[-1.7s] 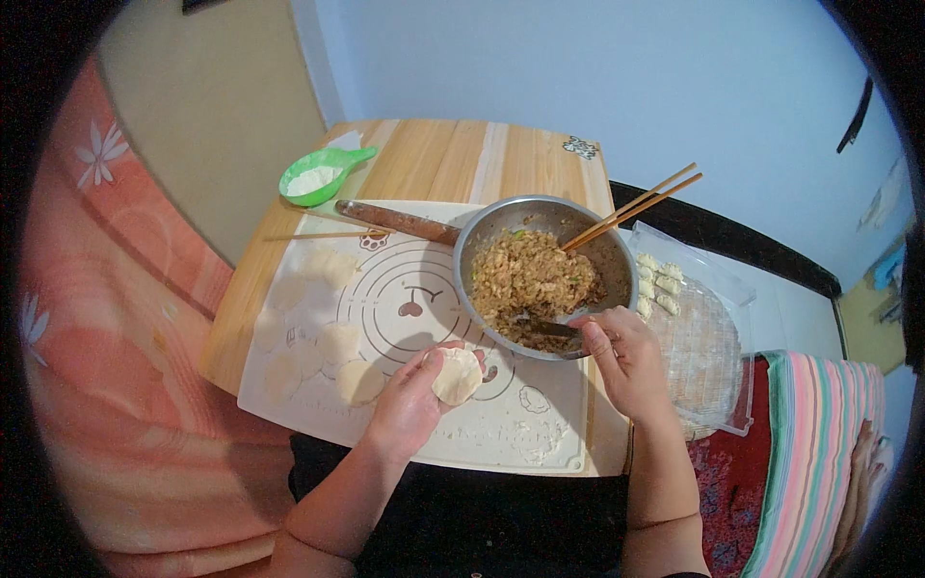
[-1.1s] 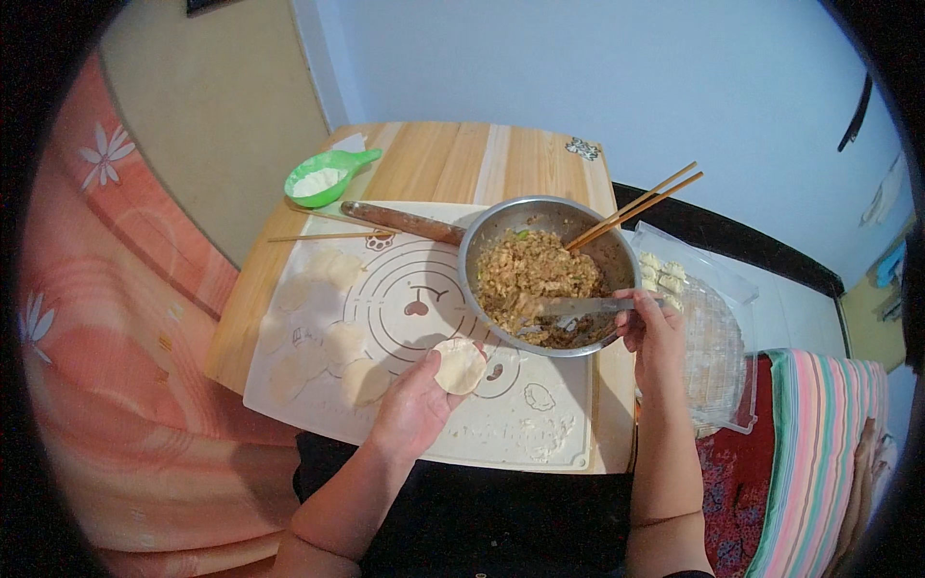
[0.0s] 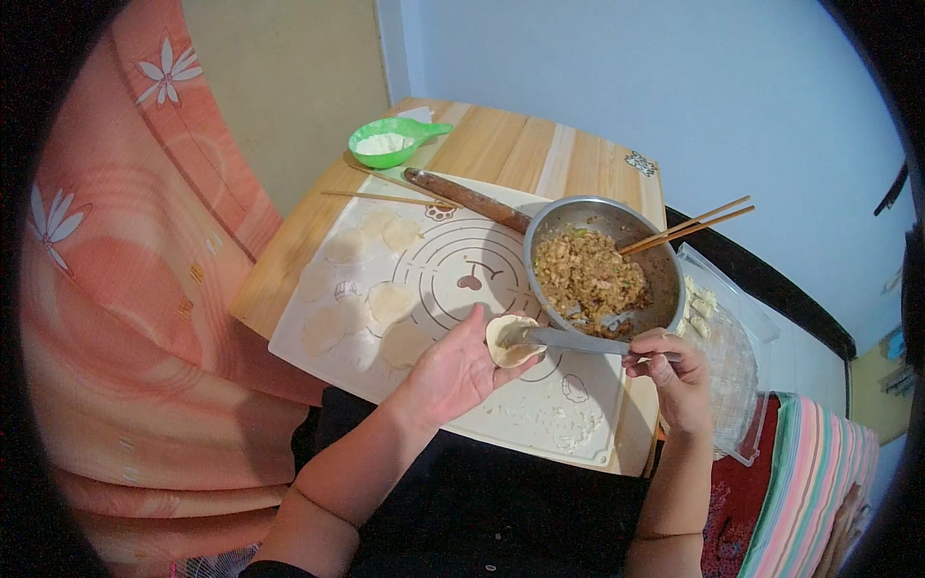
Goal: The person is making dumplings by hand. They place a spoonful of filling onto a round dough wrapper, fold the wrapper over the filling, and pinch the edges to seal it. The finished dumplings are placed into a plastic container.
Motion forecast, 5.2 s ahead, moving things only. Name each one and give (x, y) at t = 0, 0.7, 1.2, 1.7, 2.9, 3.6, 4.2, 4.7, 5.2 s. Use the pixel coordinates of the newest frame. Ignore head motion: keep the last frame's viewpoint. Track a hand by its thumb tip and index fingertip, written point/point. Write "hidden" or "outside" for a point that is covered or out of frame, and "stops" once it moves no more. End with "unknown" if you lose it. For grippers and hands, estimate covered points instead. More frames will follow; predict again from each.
round dumpling wrapper: (512, 341) (513, 337) (501, 337) (511, 340) (511, 345) (512, 349) (524, 357) (532, 369) (534, 374)
flat metal filling spatula: (585, 342) (617, 289) (593, 305) (625, 303) (580, 332) (658, 302) (650, 305) stops
left hand: (476, 303)/(526, 316) (478, 300)/(527, 311) (470, 303)/(517, 313) (479, 307)/(523, 317) (474, 302)/(526, 318) (479, 308)/(528, 322) (492, 319)/(541, 332) (510, 345)/(544, 344) (520, 363)/(540, 339)
right hand: (650, 359)/(631, 347) (675, 312)/(659, 306) (633, 312)/(619, 309) (683, 302)/(662, 301) (657, 352)/(647, 339) (688, 311)/(684, 306) (593, 385)/(597, 365) (554, 390)/(550, 379) (548, 378)/(552, 366)

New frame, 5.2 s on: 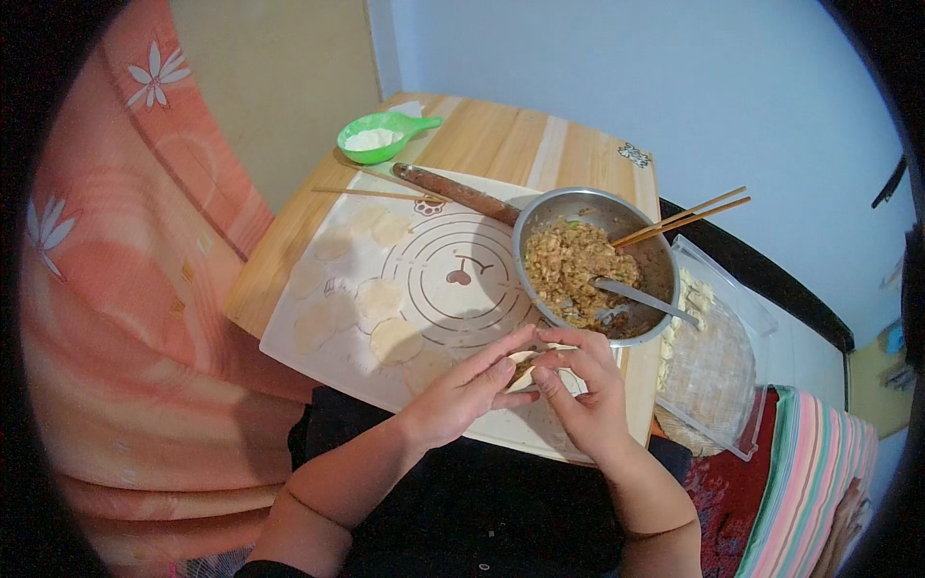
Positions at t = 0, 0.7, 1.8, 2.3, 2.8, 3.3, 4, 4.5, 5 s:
round dumpling wrapper: (526, 370) (507, 358) (512, 368) (514, 379) (516, 381) (524, 384) (539, 373) (528, 368) (534, 378)
left hand: (511, 359)/(532, 335) (509, 379)/(511, 329) (513, 386)/(517, 343) (518, 395)/(524, 353) (526, 398)/(530, 355) (528, 401)/(538, 359) (537, 398)/(538, 351) (530, 391)/(537, 362) (536, 398)/(545, 366)
right hand: (540, 374)/(544, 362) (547, 372)/(546, 351) (543, 387)/(547, 360) (546, 382)/(547, 374) (551, 388)/(550, 370) (553, 392)/(555, 371) (558, 384)/(560, 372) (548, 389)/(552, 364) (552, 395)/(557, 379)

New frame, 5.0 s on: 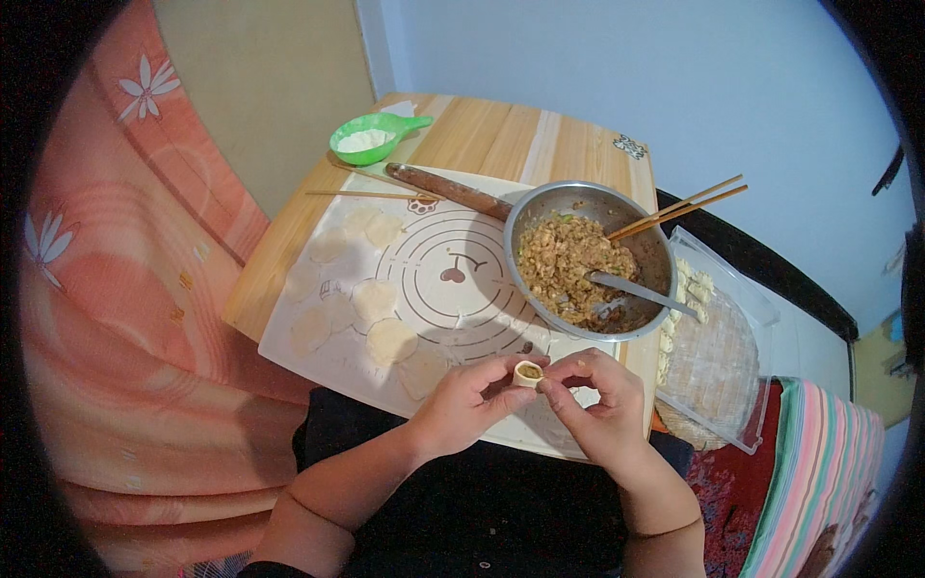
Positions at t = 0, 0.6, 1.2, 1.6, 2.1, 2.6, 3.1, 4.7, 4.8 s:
left hand: (530, 395)/(539, 362) (529, 395)/(536, 354) (529, 396)/(537, 361) (530, 395)/(539, 360) (529, 393)/(538, 368) (527, 389)/(535, 370) (525, 378)/(533, 360) stops
right hand: (546, 391)/(549, 375) (546, 389)/(544, 373) (544, 391)/(545, 370) (544, 393)/(542, 378) (546, 388)/(553, 366) (545, 377)/(545, 348) stops

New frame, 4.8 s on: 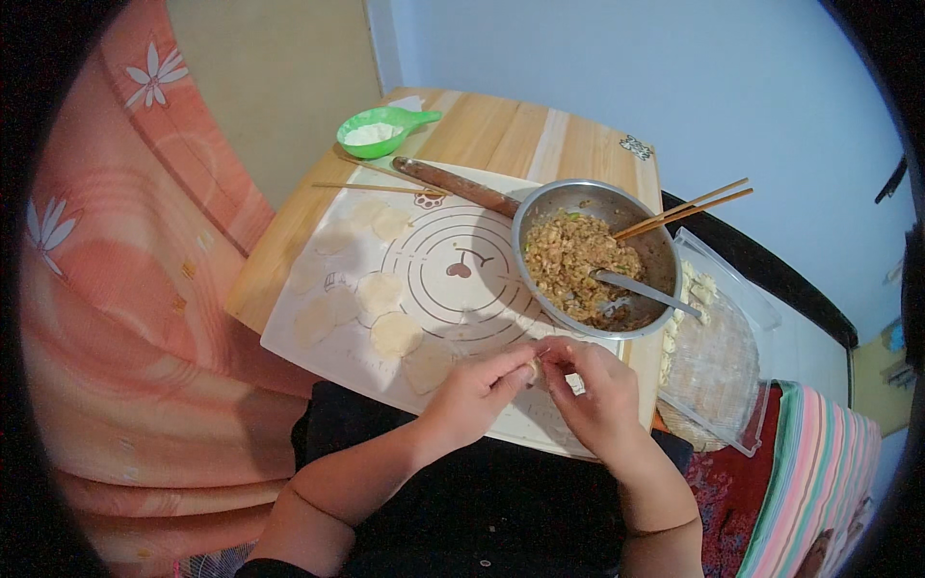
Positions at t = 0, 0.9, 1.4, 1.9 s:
round dumpling wrapper: (532, 370) (521, 357) stops
left hand: (527, 377)/(533, 348) (526, 372)/(532, 329) (525, 372)/(531, 333) (525, 368)/(533, 336)
right hand: (549, 371)/(548, 340) (548, 364)/(556, 333) stops

